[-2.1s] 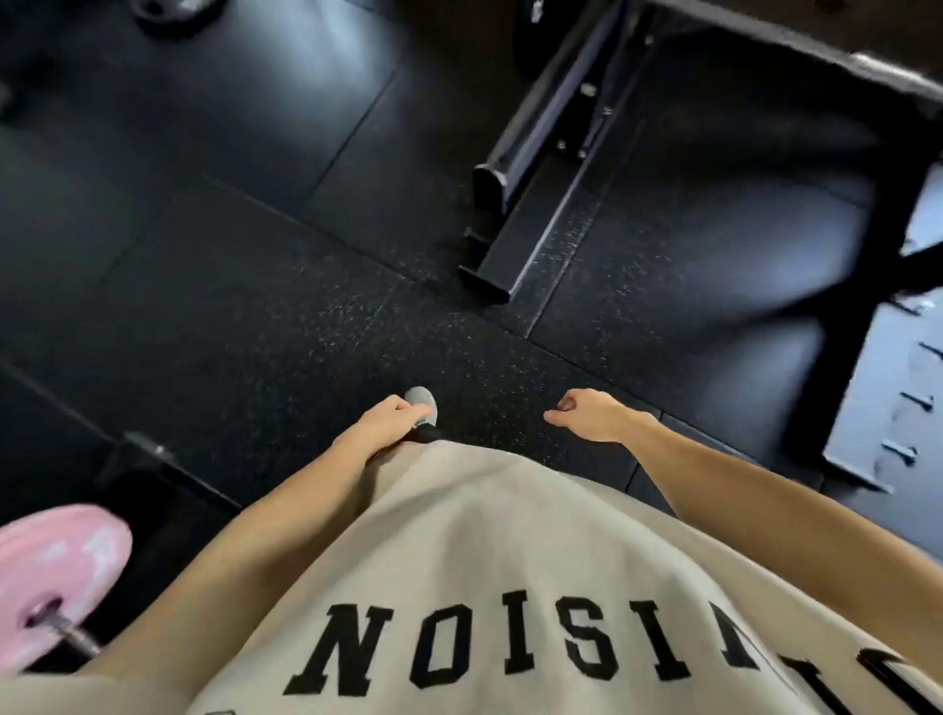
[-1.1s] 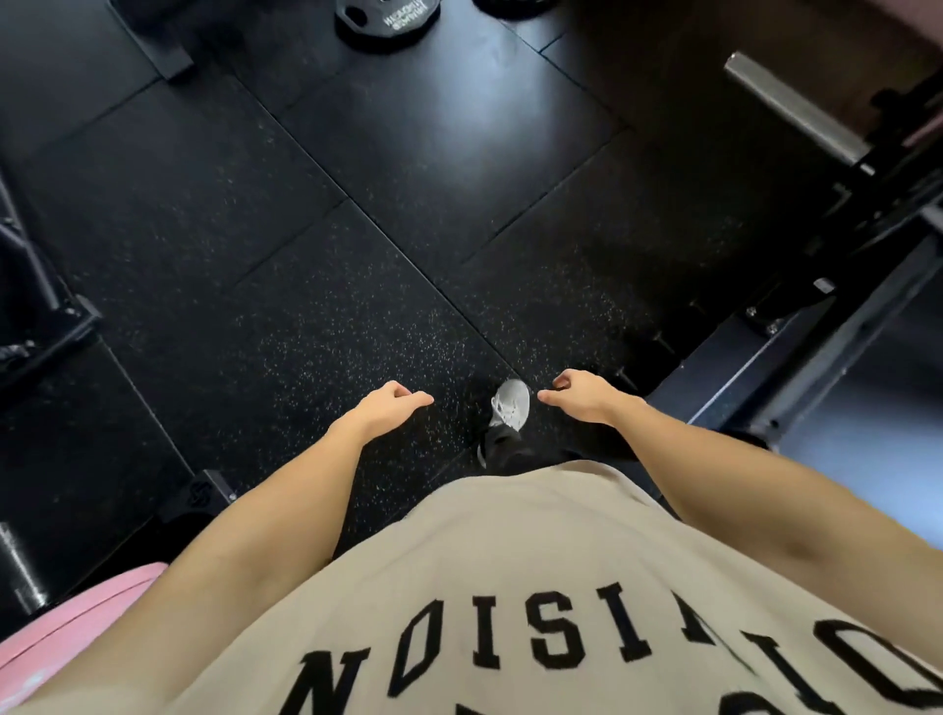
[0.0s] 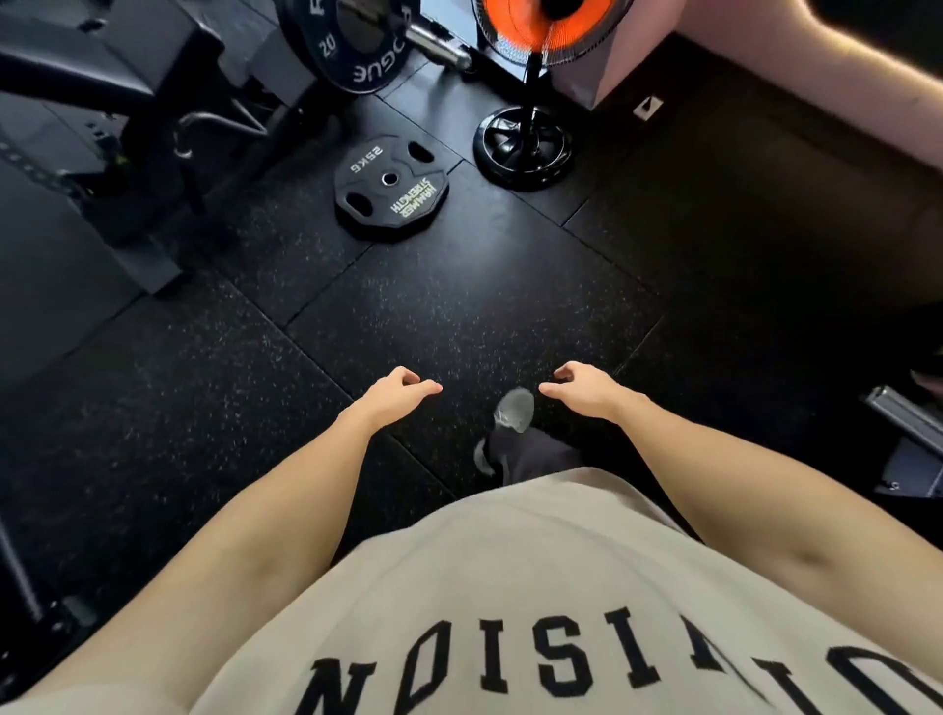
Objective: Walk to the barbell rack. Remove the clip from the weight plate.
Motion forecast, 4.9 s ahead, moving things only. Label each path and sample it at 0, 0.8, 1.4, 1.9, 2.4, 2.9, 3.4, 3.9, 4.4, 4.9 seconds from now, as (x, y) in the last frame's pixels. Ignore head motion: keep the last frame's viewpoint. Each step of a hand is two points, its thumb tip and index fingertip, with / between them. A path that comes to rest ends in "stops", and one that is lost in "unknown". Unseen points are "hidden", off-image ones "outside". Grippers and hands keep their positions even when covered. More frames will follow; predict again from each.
left hand: (438, 377)/(419, 377) (469, 81)/(454, 97) (594, 72)/(586, 78) (668, 146)/(675, 152) (870, 159)/(885, 176) outside outside outside outside outside
right hand: (537, 379)/(555, 370) (541, 117)/(558, 129) (627, 126)/(638, 158) (641, 218)/(637, 255) (795, 228)/(796, 276) outside outside outside outside outside

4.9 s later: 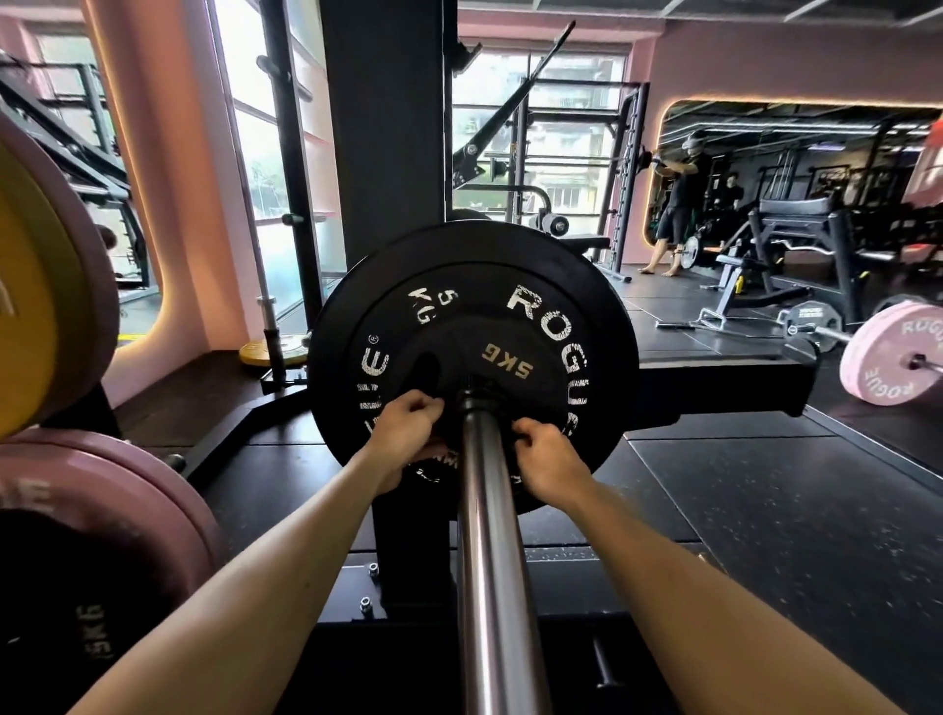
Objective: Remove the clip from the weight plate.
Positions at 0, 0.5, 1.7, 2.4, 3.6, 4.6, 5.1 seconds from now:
black barbell collar clip: (477, 402) (482, 404) (479, 406) (494, 518) (813, 460) (704, 346) (692, 346)
left hand: (439, 401)/(441, 413) (458, 381)/(449, 397) (460, 385)/(454, 400) (461, 484)/(452, 500) (802, 447)/(718, 398) (676, 348)/(685, 337) (677, 358)/(677, 330)
right hand: (518, 437)/(504, 425) (518, 405)/(507, 400) (521, 380)/(521, 417) (559, 488)/(557, 560) (886, 441)/(857, 458) (723, 341)/(725, 345) (714, 353)/(724, 355)

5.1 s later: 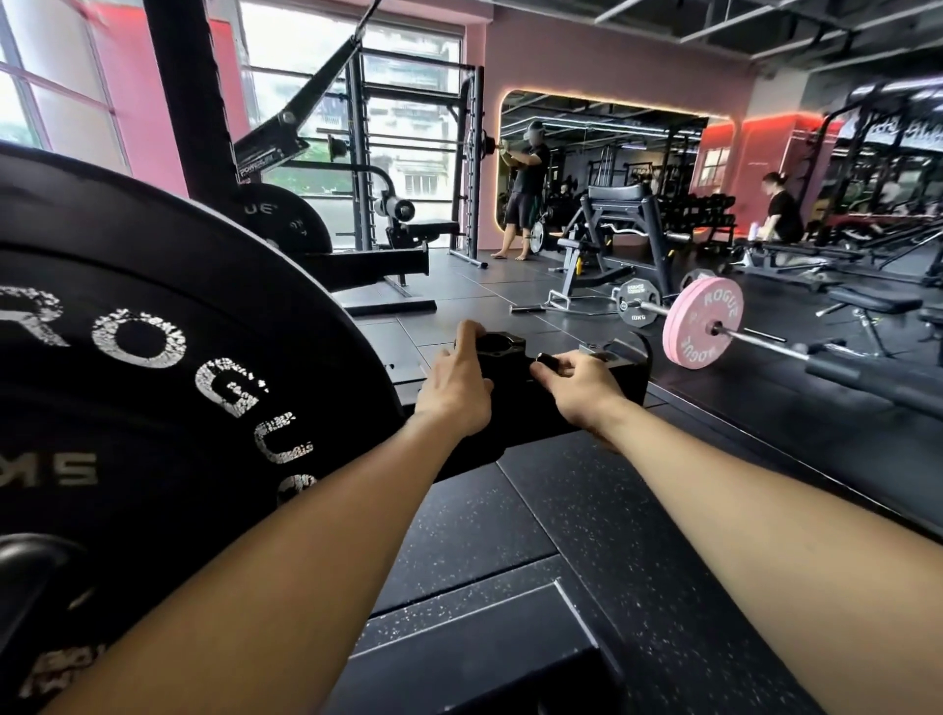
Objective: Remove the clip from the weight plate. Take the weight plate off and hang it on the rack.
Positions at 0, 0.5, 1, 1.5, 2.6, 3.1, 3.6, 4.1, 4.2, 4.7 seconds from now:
small black Hammer Strength 5 kg plate: (22, 560) (22, 560) (22, 560) (18, 573) outside hidden hidden hidden hidden hidden
left hand: (482, 380)/(480, 338) (493, 475)/(468, 437) outside outside unknown
right hand: (530, 366)/(545, 365) (538, 466)/(564, 420) (293, 624)/(387, 474) (146, 586)/(255, 445) outside unknown

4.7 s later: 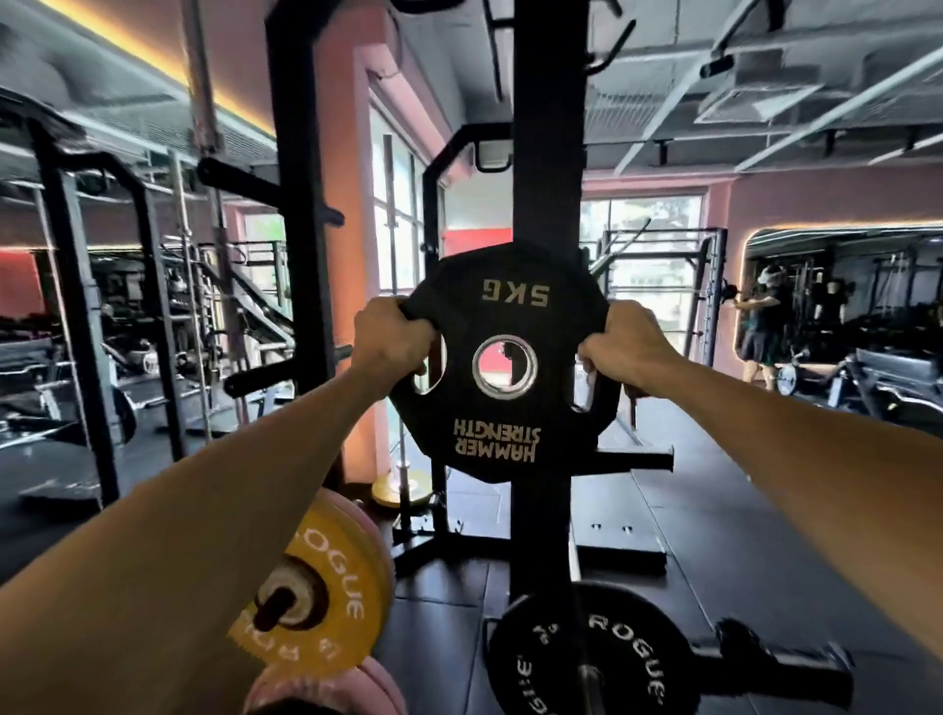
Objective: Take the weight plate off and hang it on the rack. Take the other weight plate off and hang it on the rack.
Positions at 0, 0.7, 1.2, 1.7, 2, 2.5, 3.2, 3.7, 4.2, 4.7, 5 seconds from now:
small black Hammer Strength 5 kg plate: (504, 366) (53, 319) (100, 223) (157, 175) (191, 174) (260, 194) (289, 201) (281, 199) stops
left hand: (423, 329)/(430, 337) (12, 279)/(6, 290) (52, 192)/(60, 202) (110, 152)/(113, 159) (151, 154)/(157, 160) (226, 178)/(232, 183) (256, 191)/(247, 193) (270, 288)/(273, 289) (297, 316)/(300, 309) (330, 327)/(328, 320) (308, 338)/(307, 329)
right hand: (590, 353)/(587, 354) (185, 313)/(150, 314) (197, 216)/(191, 223) (232, 169)/(235, 173) (257, 171)/(257, 175) (312, 185)/(304, 192) (330, 191)/(343, 187) (308, 288)/(325, 294) (352, 321)/(369, 316) (414, 331)/(427, 322) (416, 338)/(430, 325)

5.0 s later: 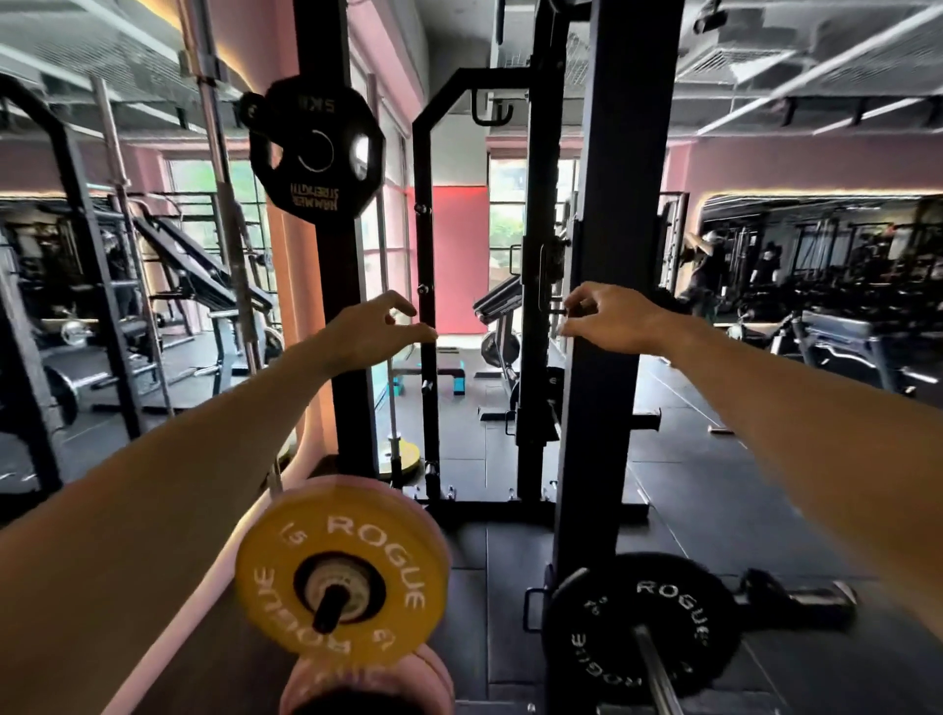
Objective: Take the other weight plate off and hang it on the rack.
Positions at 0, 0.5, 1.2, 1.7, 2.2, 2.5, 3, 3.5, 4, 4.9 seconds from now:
large black Rogue 5 kg bumper plate: (641, 629) (641, 629) (641, 629) (641, 629) (641, 629) (641, 629) (643, 626) (639, 621) (668, 696) outside
left hand: (436, 329)/(417, 315) (569, 380)/(533, 356) (833, 446)/(771, 419) (776, 708)/(722, 660) outside outside/(611, 695) (620, 636)/(560, 573) (612, 621)/(570, 587) (633, 691)/(583, 644) outside
right hand: (557, 327)/(562, 310) (765, 386)/(759, 356) outside outside/(902, 675) outside outside (697, 635)/(730, 582) (690, 620)/(719, 590) (732, 697)/(760, 658) outside

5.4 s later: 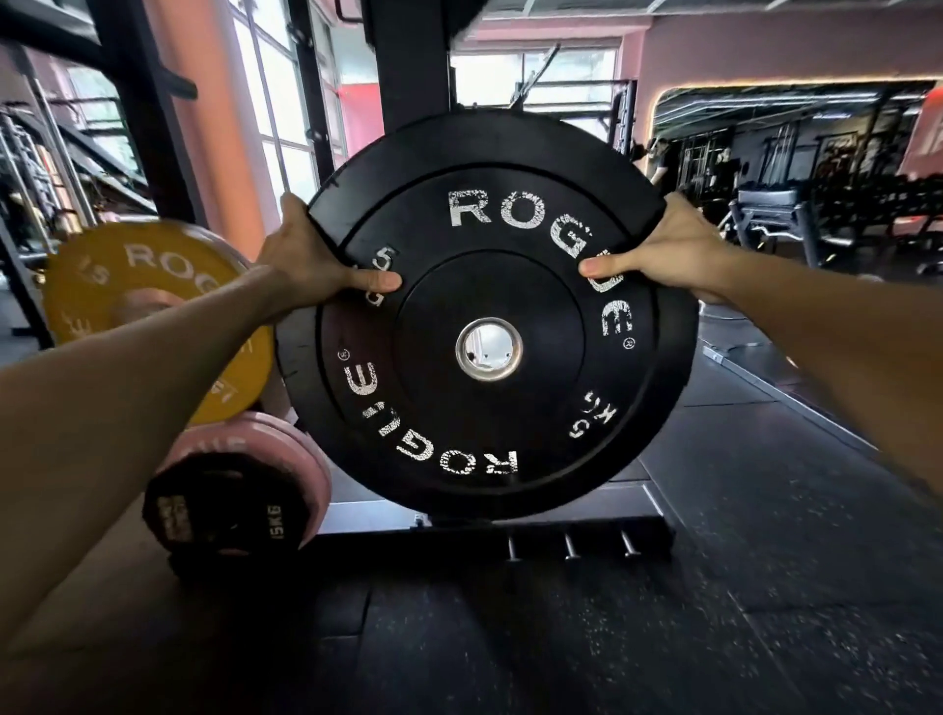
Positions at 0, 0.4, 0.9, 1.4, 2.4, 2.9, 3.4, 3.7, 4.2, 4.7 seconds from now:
large black Rogue 5 kg bumper plate: (488, 327) outside outside outside outside outside (58, 22) (85, 30) (85, 29) (74, 32)
left hand: (403, 276)/(321, 217) outside outside outside outside outside outside (35, 5)/outside (35, 12)/outside (21, 180)/(19, 180)
right hand: (578, 273)/(605, 232) outside outside outside outside outside outside outside (153, 17)/outside (138, 183)/(183, 196)

